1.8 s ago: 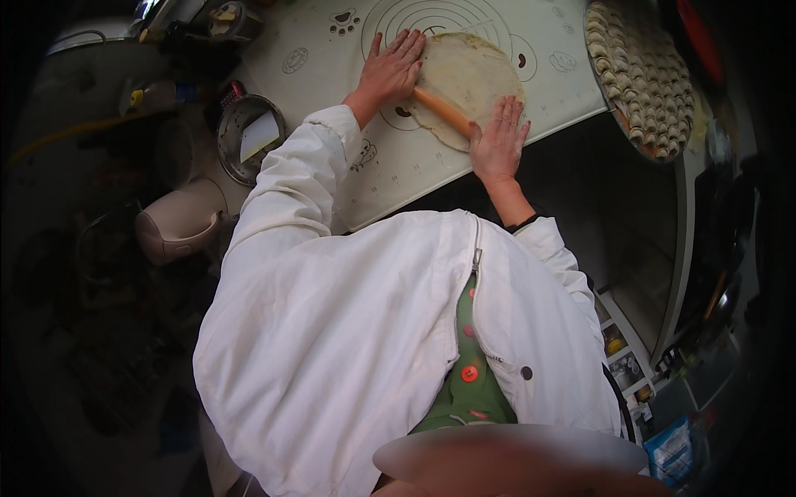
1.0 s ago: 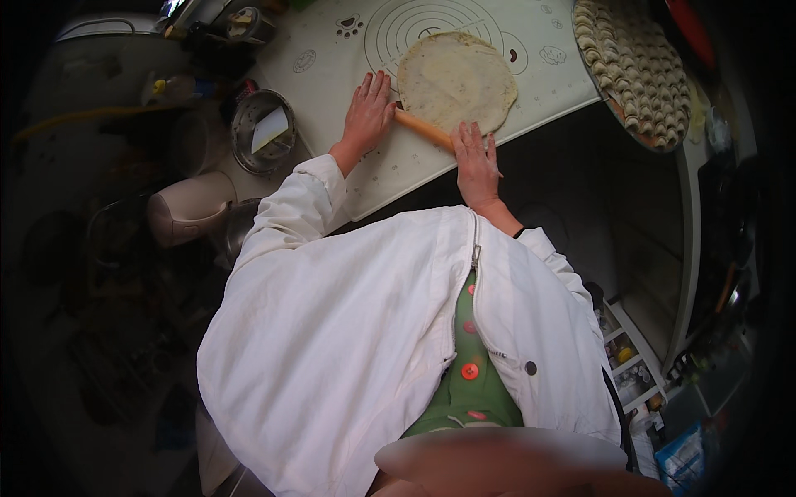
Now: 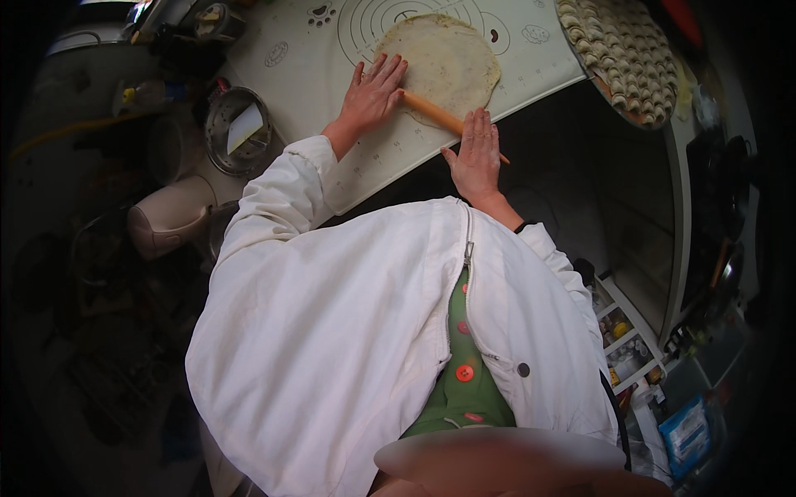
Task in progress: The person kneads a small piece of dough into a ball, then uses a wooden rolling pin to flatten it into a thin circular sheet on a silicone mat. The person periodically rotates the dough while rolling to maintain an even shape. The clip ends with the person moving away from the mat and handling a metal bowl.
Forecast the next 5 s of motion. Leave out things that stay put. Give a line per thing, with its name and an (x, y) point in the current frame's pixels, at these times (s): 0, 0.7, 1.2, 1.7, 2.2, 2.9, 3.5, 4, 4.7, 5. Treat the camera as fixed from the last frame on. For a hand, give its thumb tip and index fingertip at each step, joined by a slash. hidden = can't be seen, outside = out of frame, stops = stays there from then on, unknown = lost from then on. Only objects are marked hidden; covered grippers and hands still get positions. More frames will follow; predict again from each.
tapered wooden rolling pin: (438, 116) (442, 124) (477, 101) (499, 83) (486, 86) (452, 63) (469, 38) (430, 55) (423, 19) (409, 12)
left hand: (399, 91)/(404, 62) (402, 105)/(409, 80) (493, 89)/(505, 61) (531, 41)/(534, 15) (496, 75)/(503, 44) (454, 51)/(453, 21) outside (411, 53)/(402, 23) outside (369, 6)/outside
right hand: (440, 151)/(471, 113) (485, 157)/(478, 131) (507, 146)/(515, 123) (514, 129)/(525, 110) (505, 126)/(514, 104) (483, 94)/(483, 67) (496, 60)/(502, 39) (459, 64)/(453, 38) (449, 14)/outside (445, 20)/(437, 5)

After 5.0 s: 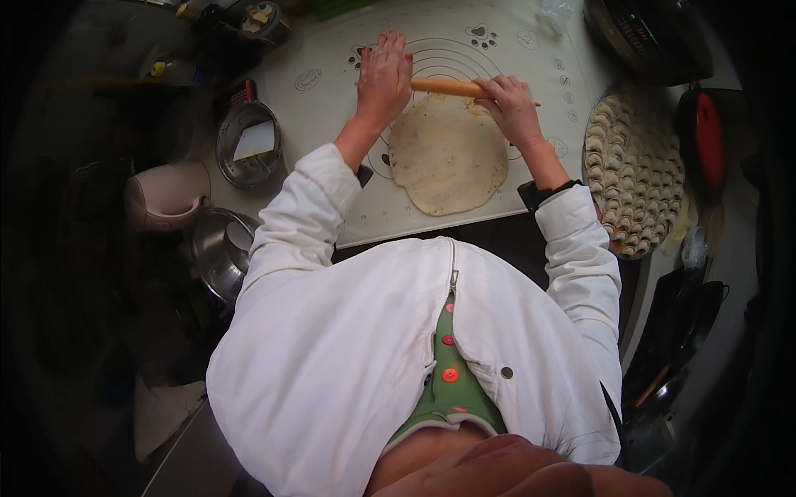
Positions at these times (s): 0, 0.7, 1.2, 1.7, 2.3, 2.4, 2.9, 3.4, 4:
tapered wooden rolling pin: (448, 87) (427, 102) (417, 113) (396, 136) (408, 114) (438, 121) (462, 152) (461, 147) (456, 149)
left hand: (413, 67)/(400, 40) (391, 83)/(362, 65) (397, 119)/(374, 93) (374, 143)/(344, 127) (395, 127)/(386, 113) (418, 120)/(414, 105) (457, 104)/(467, 81) (479, 117)/(489, 96) (462, 119)/(476, 94)
right hand: (478, 106)/(477, 88) (436, 72)/(443, 44) (442, 111)/(431, 96) (388, 109)/(379, 74) (452, 115)/(447, 94) (480, 144)/(481, 124) (483, 154)/(514, 134) (451, 180)/(473, 153) (468, 162)/(511, 150)

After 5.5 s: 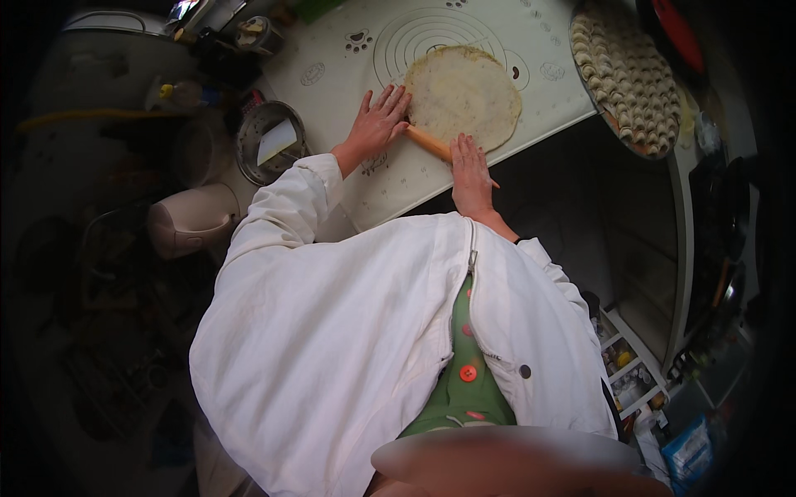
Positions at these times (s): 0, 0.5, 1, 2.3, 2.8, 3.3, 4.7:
tapered wooden rolling pin: (430, 143) (453, 95) (427, 117) (481, 109) (502, 101) (505, 85) (489, 110)
left hand: (404, 122)/(408, 94) (441, 58)/(448, 42) (409, 88)/(415, 64) (488, 86)/(492, 57) (528, 60)/(525, 29) (463, 4)/outside (481, 151)/(461, 120)
right hand: (455, 168)/(456, 140) (474, 141)/(475, 110) (423, 152)/(448, 114) (506, 147)/(514, 126) (519, 138)/(531, 121) (536, 119)/(538, 110) (506, 91)/(496, 61)

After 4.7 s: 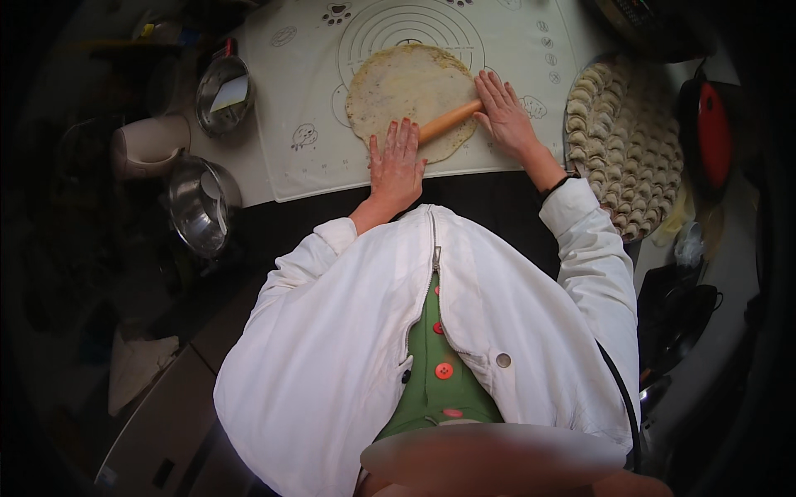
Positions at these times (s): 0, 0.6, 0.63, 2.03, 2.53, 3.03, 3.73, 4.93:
tapered wooden rolling pin: (445, 122) (439, 145) (439, 147) (416, 166) (412, 113) (384, 136) (394, 113) (414, 127)
left hand: (420, 159)/(409, 123) (408, 155)/(398, 122) (410, 159)/(402, 126) (378, 187)/(374, 156) (394, 68)/(395, 44) (355, 129)/(349, 97) (356, 83)/(349, 59) (370, 134)/(367, 113)
right hand: (474, 108)/(477, 75) (472, 118)/(480, 83) (474, 124)/(482, 89) (453, 170)/(451, 145) (432, 144)/(439, 119) (406, 171)/(417, 139) (428, 132)/(426, 109) (467, 138)/(464, 124)

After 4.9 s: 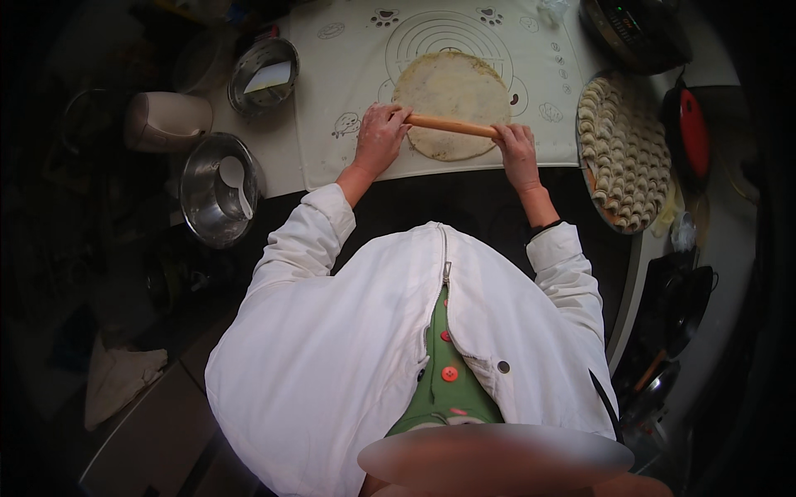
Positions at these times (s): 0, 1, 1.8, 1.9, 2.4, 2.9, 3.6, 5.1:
tapered wooden rolling pin: (450, 125) (447, 70) (428, 94) (427, 90) (422, 61) (479, 104) (489, 73) (418, 55)
left hand: (408, 131)/(408, 110) (410, 40)/(379, 26) (403, 104)/(392, 79) (404, 96)/(390, 69) (388, 36)/(366, 25) (457, 95)/(458, 67) (473, 27)/(456, 10) (375, 37)/(361, 30)
right hand: (497, 139)/(495, 125) (469, 43)/(488, 25) (451, 98)/(448, 74) (446, 88)/(450, 55) (436, 55)/(432, 37) (498, 120)/(506, 96) (502, 83)/(511, 66) (431, 58)/(430, 44)

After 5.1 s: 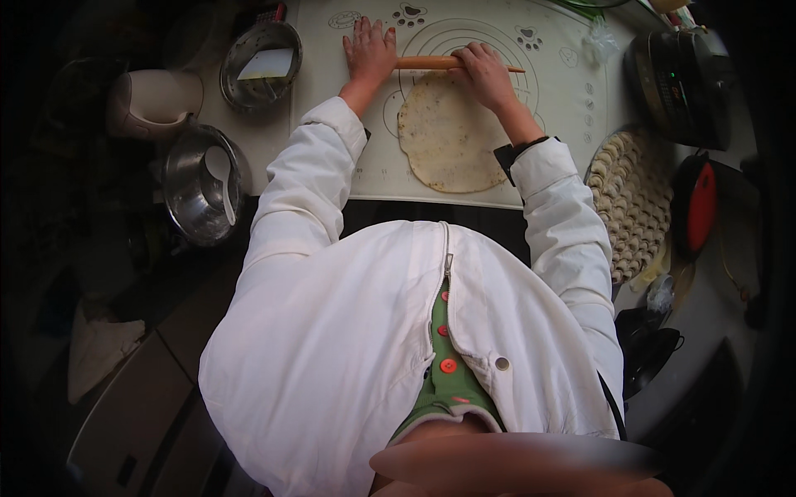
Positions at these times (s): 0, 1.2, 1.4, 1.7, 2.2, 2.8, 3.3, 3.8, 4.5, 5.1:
tapered wooden rolling pin: (438, 62) (446, 137) (445, 165) (448, 176) (450, 150) (362, 106) (365, 101) (357, 109) (351, 117) (347, 122)
left hand: (394, 33)/(380, 20) (414, 118)/(401, 86) (413, 159)/(411, 125) (414, 182)/(420, 148) (441, 157)/(445, 137) (353, 136)/(343, 121) (352, 136)/(331, 114) (339, 152)/(310, 131) (337, 174)/(325, 158) (329, 190)/(324, 178)
right hand: (452, 71)/(454, 55) (468, 101)/(493, 75) (467, 151)/(488, 119) (471, 177)/(488, 143) (485, 143)/(497, 115) (493, 135)/(494, 112) outside unknown

